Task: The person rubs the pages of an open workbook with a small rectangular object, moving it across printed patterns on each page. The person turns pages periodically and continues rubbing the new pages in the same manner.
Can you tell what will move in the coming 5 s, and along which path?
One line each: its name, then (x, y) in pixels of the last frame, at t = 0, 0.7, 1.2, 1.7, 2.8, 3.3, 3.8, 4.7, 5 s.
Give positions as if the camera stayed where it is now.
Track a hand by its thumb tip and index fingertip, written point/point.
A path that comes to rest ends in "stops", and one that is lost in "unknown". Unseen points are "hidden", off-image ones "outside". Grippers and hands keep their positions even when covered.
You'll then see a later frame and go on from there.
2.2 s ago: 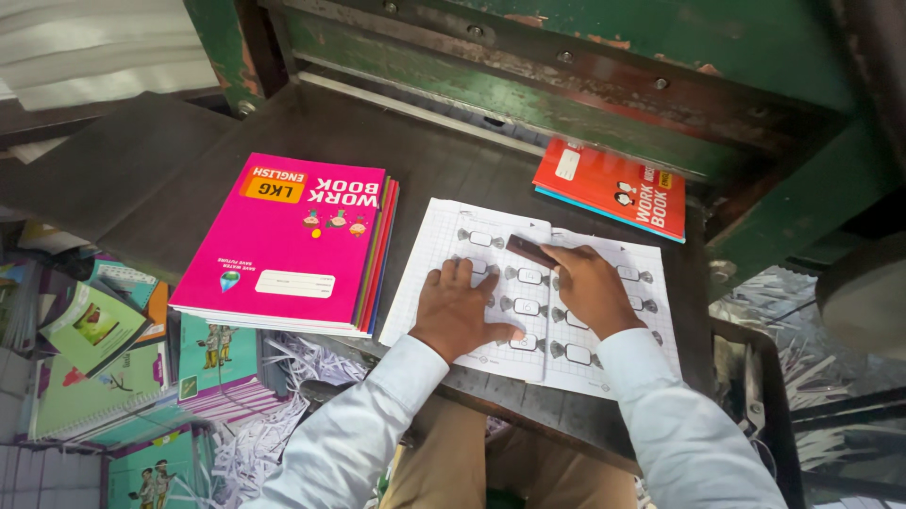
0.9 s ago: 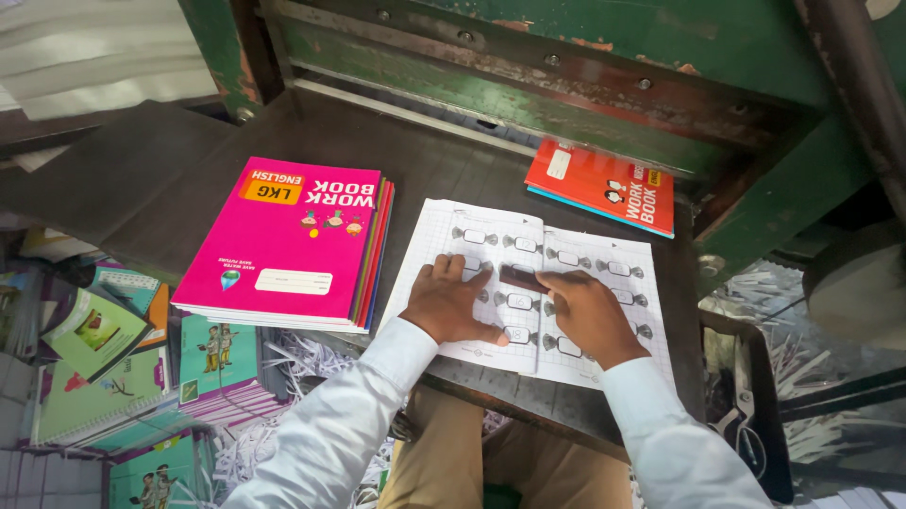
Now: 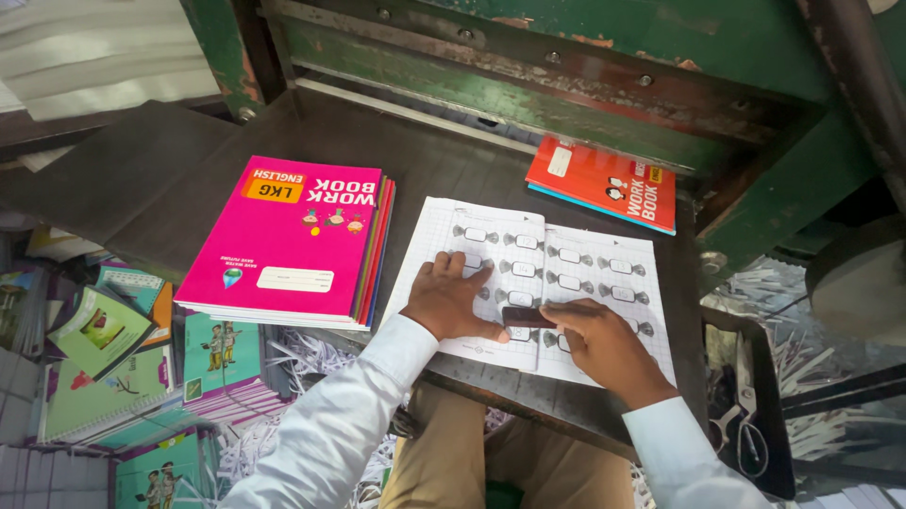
dark brown rectangular rubbing stick: (538, 318) (540, 340) (540, 365) (541, 372) (622, 307) (560, 273) (552, 241) (546, 216) (545, 215)
left hand: (504, 347)/(486, 268) (489, 355)/(486, 268) (489, 353)/(484, 269) (489, 352)/(486, 268) (493, 341)/(526, 274) (494, 346)/(523, 296) stops
right hand: (566, 328)/(543, 309) (570, 350)/(546, 332) (581, 378)/(547, 355) (582, 384)/(549, 360) (634, 327)/(631, 304) (581, 287)/(559, 271) (571, 256)/(551, 246) (554, 227)/(548, 226) (560, 227)/(545, 217)

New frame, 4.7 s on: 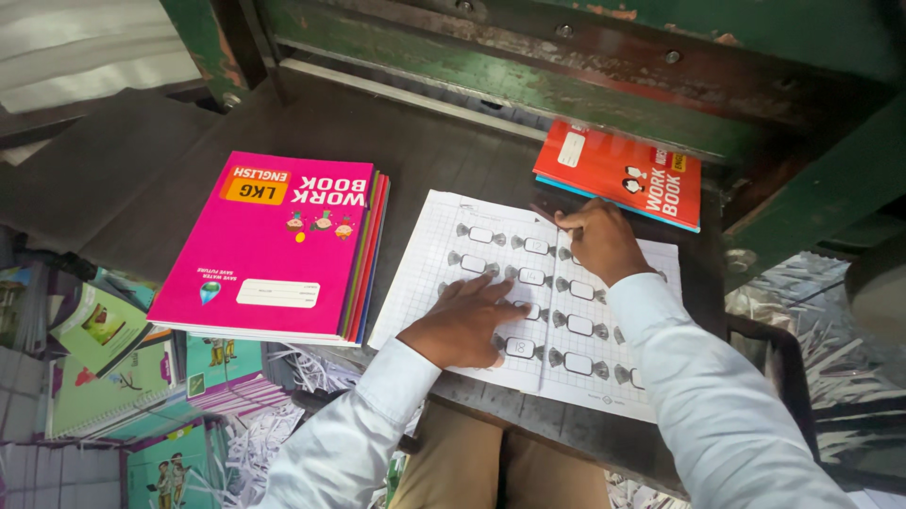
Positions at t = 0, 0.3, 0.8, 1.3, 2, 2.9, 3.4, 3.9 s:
dark brown rectangular rubbing stick: (556, 215) (556, 213) (556, 209) (624, 224) (706, 273) (738, 275) (747, 272) (752, 271)
left hand: (494, 361)/(528, 309) (494, 366)/(529, 313) (497, 365)/(530, 312) (493, 362)/(527, 310) (637, 437)/(638, 382) (651, 389)/(641, 391) (649, 393)/(643, 396) (670, 399)/(651, 399)
right hand: (566, 227)/(559, 226) (572, 226)/(555, 216) (574, 222)/(557, 209) (635, 246)/(630, 219) (720, 281)/(713, 252) (760, 280)/(757, 256) (765, 281)/(763, 257) (773, 282)/(766, 256)

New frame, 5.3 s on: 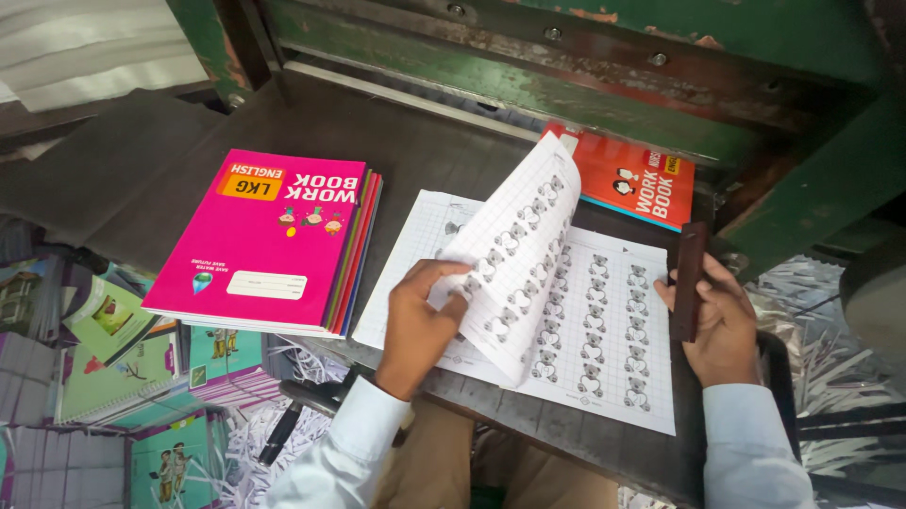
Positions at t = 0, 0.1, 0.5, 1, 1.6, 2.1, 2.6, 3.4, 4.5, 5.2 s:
dark brown rectangular rubbing stick: (688, 281) (686, 282) (676, 282) (674, 285) (664, 284) (661, 287) (608, 283) (517, 304) (535, 238) (535, 210)
left hand: (457, 295)/(467, 267) (450, 289)/(456, 276) (422, 302)/(435, 282) (424, 306)/(427, 286) (416, 303)/(436, 280) (417, 306)/(441, 286) (467, 325)/(438, 298) (466, 331)/(444, 298) stops
right hand: (706, 288)/(696, 255) (703, 286)/(693, 255) (691, 289)/(687, 256) (689, 290)/(687, 258) (675, 291)/(678, 261) (673, 292)/(674, 262) (610, 295)/(605, 270) (542, 331)/(509, 311) (551, 257)/(530, 243) (551, 226)/(533, 214)

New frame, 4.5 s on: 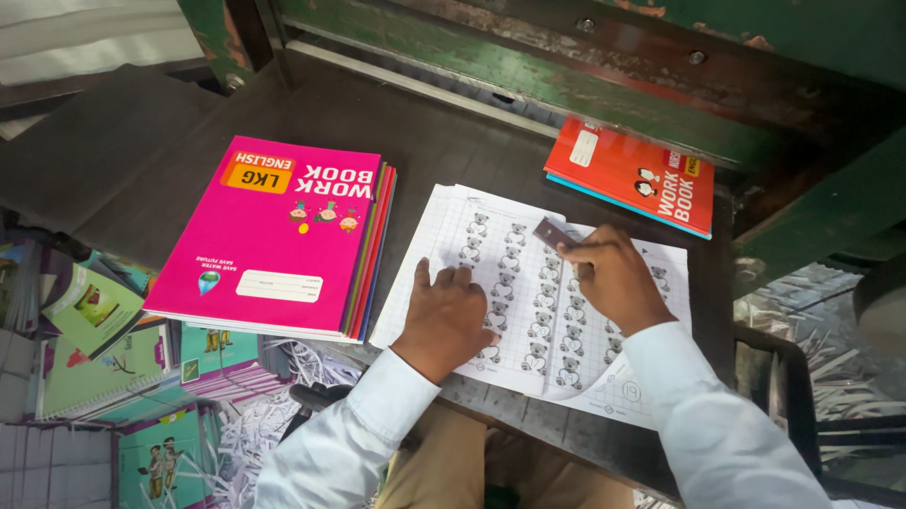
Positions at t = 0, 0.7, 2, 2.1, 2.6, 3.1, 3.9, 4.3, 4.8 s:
dark brown rectangular rubbing stick: (565, 243) (561, 213) (552, 291) (550, 297) (549, 342) (551, 380) (563, 389) (613, 337) (652, 311)
left hand: (492, 339)/(468, 307) (492, 341)/(469, 311) (490, 338)/(467, 309) (491, 339)/(467, 307) (491, 337)/(468, 307) (490, 338)/(466, 304) (499, 320)/(470, 292) (501, 323)/(486, 286) (581, 355)/(579, 353)
right hand: (581, 264)/(560, 249) (578, 229)/(559, 216) (577, 307)/(550, 286) (577, 316)/(549, 293) (591, 363)/(547, 340) (594, 401)/(549, 380) (608, 419)/(566, 392) (627, 364)/(615, 335) (659, 328)/(654, 298)

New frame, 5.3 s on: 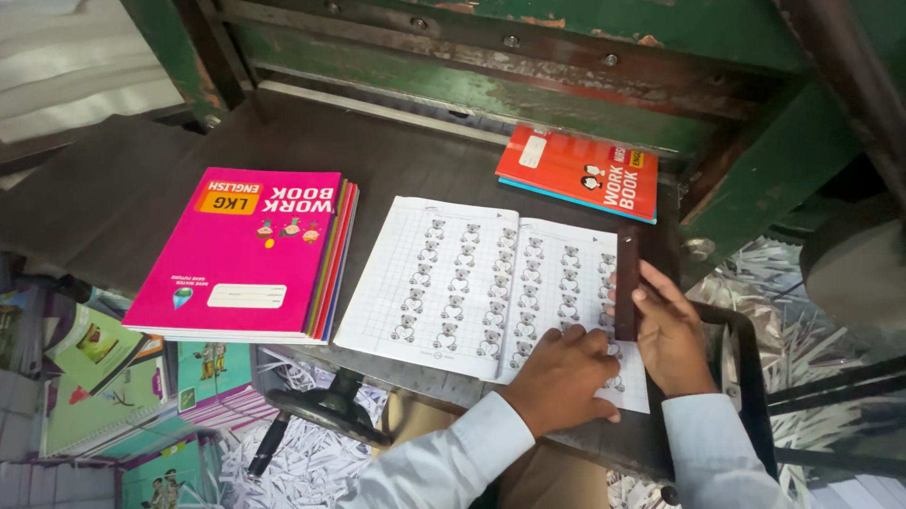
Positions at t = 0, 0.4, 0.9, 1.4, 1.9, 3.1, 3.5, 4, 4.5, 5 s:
dark brown rectangular rubbing stick: (627, 284) (666, 279) (688, 280) (688, 279) (661, 289) (638, 290) (635, 292) (632, 292) (626, 293) (624, 292)
left hand: (613, 420)/(606, 381) (613, 384)/(607, 380) (613, 377)/(604, 375) (619, 355)/(590, 357) (560, 310)/(548, 263) (413, 280)/(410, 278) (408, 297)/(412, 263) (404, 295)/(408, 293) (399, 296)/(415, 273) (400, 295)/(416, 274)
right hand: (640, 294)/(636, 264) (680, 290)/(676, 257) (707, 290)/(704, 264) (704, 290)/(702, 266) (670, 296)/(675, 264) (640, 306)/(646, 269) (637, 305)/(642, 269) (634, 305)/(639, 267) (628, 306)/(633, 268) (624, 303)/(627, 271)

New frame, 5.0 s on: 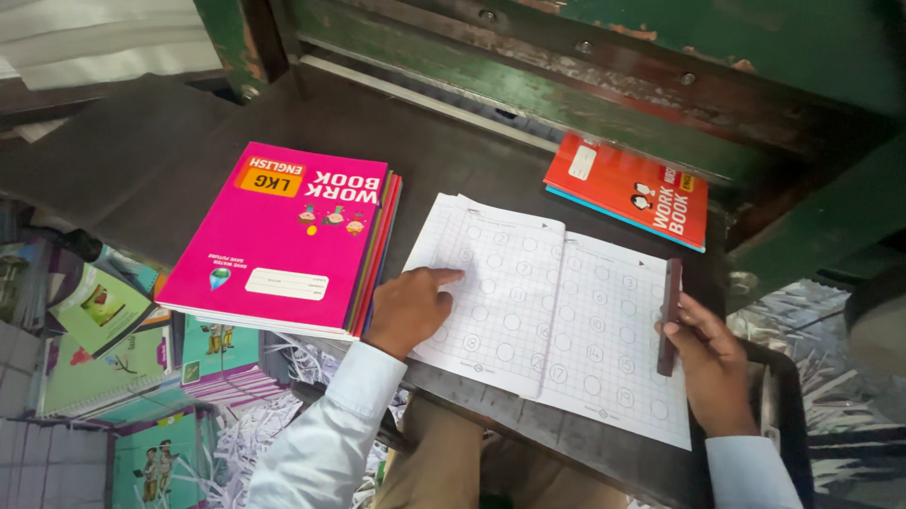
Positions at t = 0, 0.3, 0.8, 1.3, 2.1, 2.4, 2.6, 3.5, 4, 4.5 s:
dark brown rectangular rubbing stick: (670, 317) (629, 300) (543, 315) (544, 311) (549, 273) (553, 258) (556, 248) (556, 230) (552, 254) (549, 274)
right hand: (670, 329)/(675, 296) (633, 321)/(635, 290) (569, 343)/(545, 320) (566, 339)/(543, 321) (573, 300)/(550, 286) (577, 285)/(553, 270) (576, 272)/(557, 261) (574, 246)/(560, 236) (578, 271)/(559, 246) (573, 287)/(555, 271)

